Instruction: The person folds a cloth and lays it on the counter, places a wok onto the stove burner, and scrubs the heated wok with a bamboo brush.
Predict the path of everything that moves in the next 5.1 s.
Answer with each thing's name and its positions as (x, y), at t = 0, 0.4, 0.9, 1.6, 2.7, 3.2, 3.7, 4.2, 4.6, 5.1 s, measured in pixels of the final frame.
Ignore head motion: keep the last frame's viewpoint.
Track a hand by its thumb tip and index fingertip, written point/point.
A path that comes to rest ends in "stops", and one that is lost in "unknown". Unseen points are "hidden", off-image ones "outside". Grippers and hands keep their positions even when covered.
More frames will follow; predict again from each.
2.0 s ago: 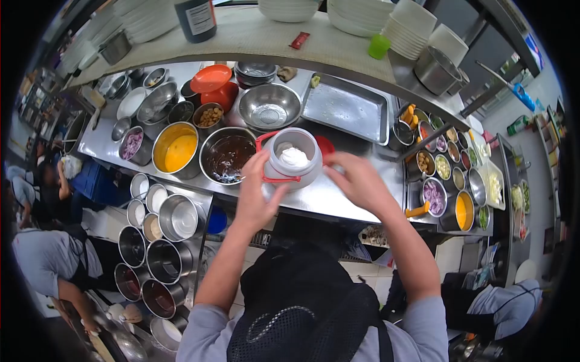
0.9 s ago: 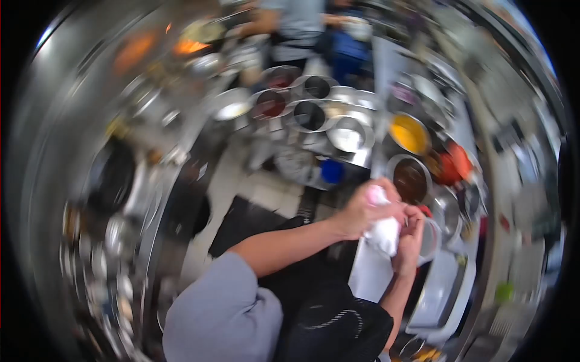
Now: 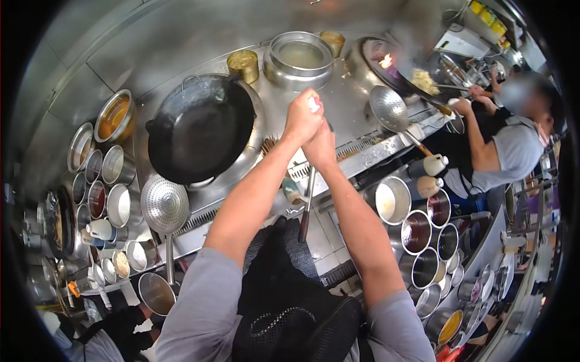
white cloth with pink stripes: (314, 106) (302, 100) (251, 201) (193, 313) (218, 285) (228, 267) (227, 257) (214, 266) (229, 253) (209, 283)
long-handled steel ladle: (311, 184) (311, 184) (311, 184) (314, 170) (333, 157) stops
bamboo wok brush: (288, 185) (288, 185) (288, 185) (288, 185) (288, 185) (297, 153) (313, 157) stops
steel wok rest with curved rail: hidden hidden hidden (235, 220) (257, 217) (265, 209) (264, 210) (301, 192) (305, 196) (305, 196)
left hand: (323, 104)/(317, 105) (307, 102)/(302, 99) (238, 197)/(235, 191) (177, 309)/(178, 307) (205, 282)/(203, 283) (216, 262)/(214, 263) (218, 255)/(215, 256) (209, 261)/(205, 264) (220, 257)/(214, 255) (162, 295)/(157, 290)
right hand: (301, 133)/(314, 121) (295, 123)/(308, 114) (263, 229)/(259, 198) (302, 225)/(308, 215) (269, 223)/(270, 215) (303, 179)/(308, 159) (266, 228)/(264, 216) (307, 205)/(309, 200) (242, 263)/(235, 239) (253, 265)/(248, 251)

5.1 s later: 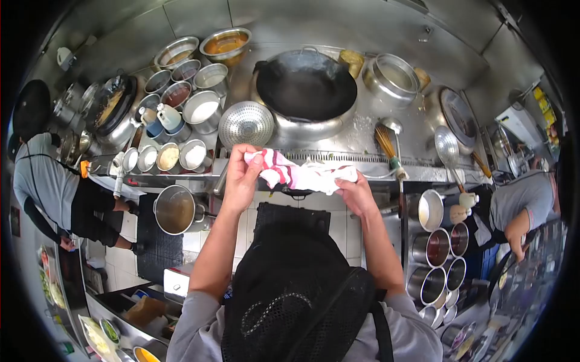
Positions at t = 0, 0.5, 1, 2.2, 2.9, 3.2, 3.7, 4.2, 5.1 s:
white cloth with pink stripes: (301, 175) (278, 191) (294, 186) (262, 177) (292, 184) (280, 183) (321, 185) (339, 201) (311, 166)
left hand: (259, 157)/(256, 152) (282, 178)/(274, 172) (242, 189)/(223, 186) (202, 123)/(212, 122) (178, 121)/(189, 117) (209, 149)/(211, 142) (298, 180)/(290, 166) (294, 184)/(292, 182) (279, 169)/(279, 165)
right hand: (339, 181)/(338, 170) (289, 198)/(290, 179) (367, 152)/(361, 148) (341, 211)/(343, 208) (398, 173)/(398, 162) (349, 167)/(347, 151) (338, 169)/(334, 137) (394, 204)/(395, 195) (342, 162)/(341, 160)

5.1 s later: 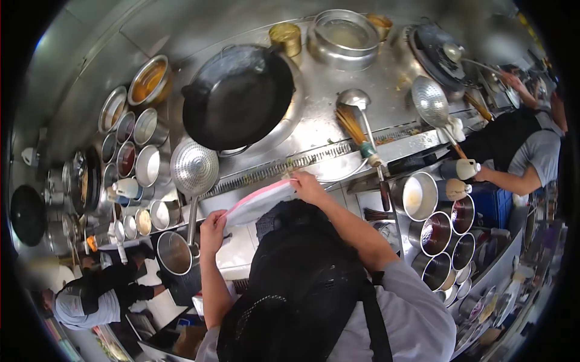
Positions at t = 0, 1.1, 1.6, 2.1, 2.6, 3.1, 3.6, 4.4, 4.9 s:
white cloth with pink stripes: (258, 201) (263, 185) (265, 187) (265, 188) (265, 188) (273, 185) (270, 187) (218, 202) hidden
steel wok rest with curved rail: (344, 171) (344, 171) (344, 171) (344, 171) (344, 171) (348, 167) (336, 165) (261, 191) (263, 190)
left hand: (225, 219)/(225, 213) (228, 182)/(226, 179) (248, 209)/(239, 180) (243, 211)/(233, 183) (239, 211)/(232, 185) (250, 213)/(239, 183) (249, 212)/(238, 183) (230, 230)/(210, 207) (236, 214)/(227, 185)
right hand: (294, 180)/(294, 176) (295, 161)/(300, 156) (297, 192)/(287, 167) (305, 190)/(294, 163) (303, 176)/(297, 165) (348, 182)/(350, 173) (341, 181)/(343, 180) (263, 206)/(264, 206) (262, 206)/(263, 205)

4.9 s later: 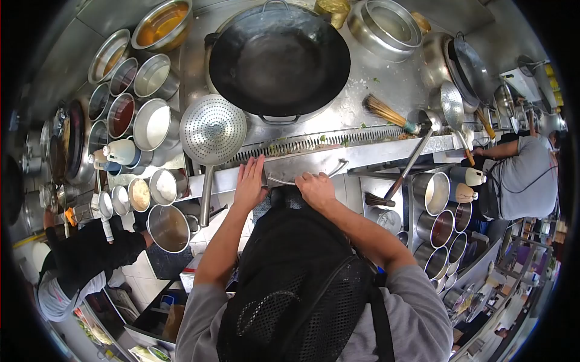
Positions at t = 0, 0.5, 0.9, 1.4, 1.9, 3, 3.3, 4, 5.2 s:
left hand: (265, 191)/(261, 157) (264, 187)/(261, 152) (277, 196)/(272, 150) (291, 180)/(292, 154) (309, 195)/(303, 155) outside outside outside (368, 360)/(369, 357)
right hand: (303, 186)/(303, 184) (302, 183)/(301, 182) (309, 180)/(305, 167) (314, 166)/(307, 147) (336, 200)/(347, 172) outside outside outside outside

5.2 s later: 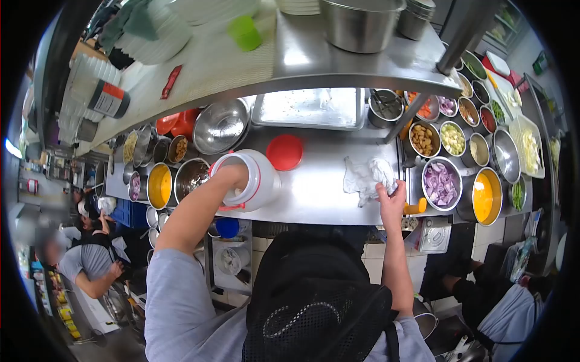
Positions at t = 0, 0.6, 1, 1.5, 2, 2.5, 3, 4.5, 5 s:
crumpled white cloth: (370, 177) (320, 173) (291, 191) stops
white cloth with red and purple stripes: hidden (226, 165) (247, 220) (207, 319) outside outside outside (329, 278) (296, 304)
left hand: (237, 191)/(237, 183) (211, 174)/(212, 156) (241, 233)/(240, 209) (184, 318)/(186, 322) outside outside outside (326, 272)/(329, 264) (252, 277)/(247, 265)
right hand: (379, 184)/(389, 182) (327, 176)/(331, 172) (294, 198)/(293, 186) (204, 308)/(206, 296) outside outside outside (349, 274)/(350, 266) (348, 313)/(363, 300)

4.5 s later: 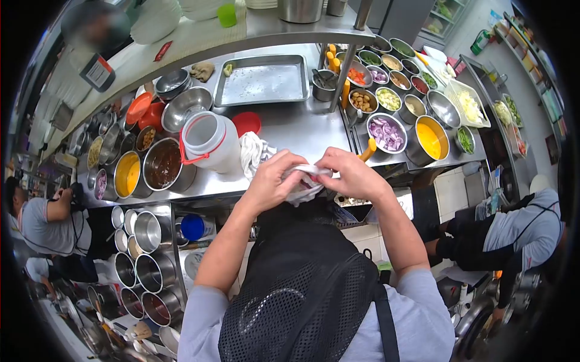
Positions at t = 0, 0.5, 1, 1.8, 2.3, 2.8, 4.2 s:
white cloth with red and purple stripes: (304, 182) (282, 175) (261, 193) (291, 267) (315, 171) (307, 139) (310, 155)
left hand: (300, 173)/(301, 164) (234, 165)/(230, 151) (200, 163)/(201, 149) (222, 228)/(223, 219) (259, 141)/(264, 138) (265, 113)/(269, 110) (279, 175)/(274, 175)
right hand: (322, 174)/(321, 165) (332, 154)/(340, 144) (359, 165)/(364, 163) (382, 243)/(381, 230) (366, 134)/(364, 131) (340, 109)/(338, 107) (340, 188)/(341, 188)

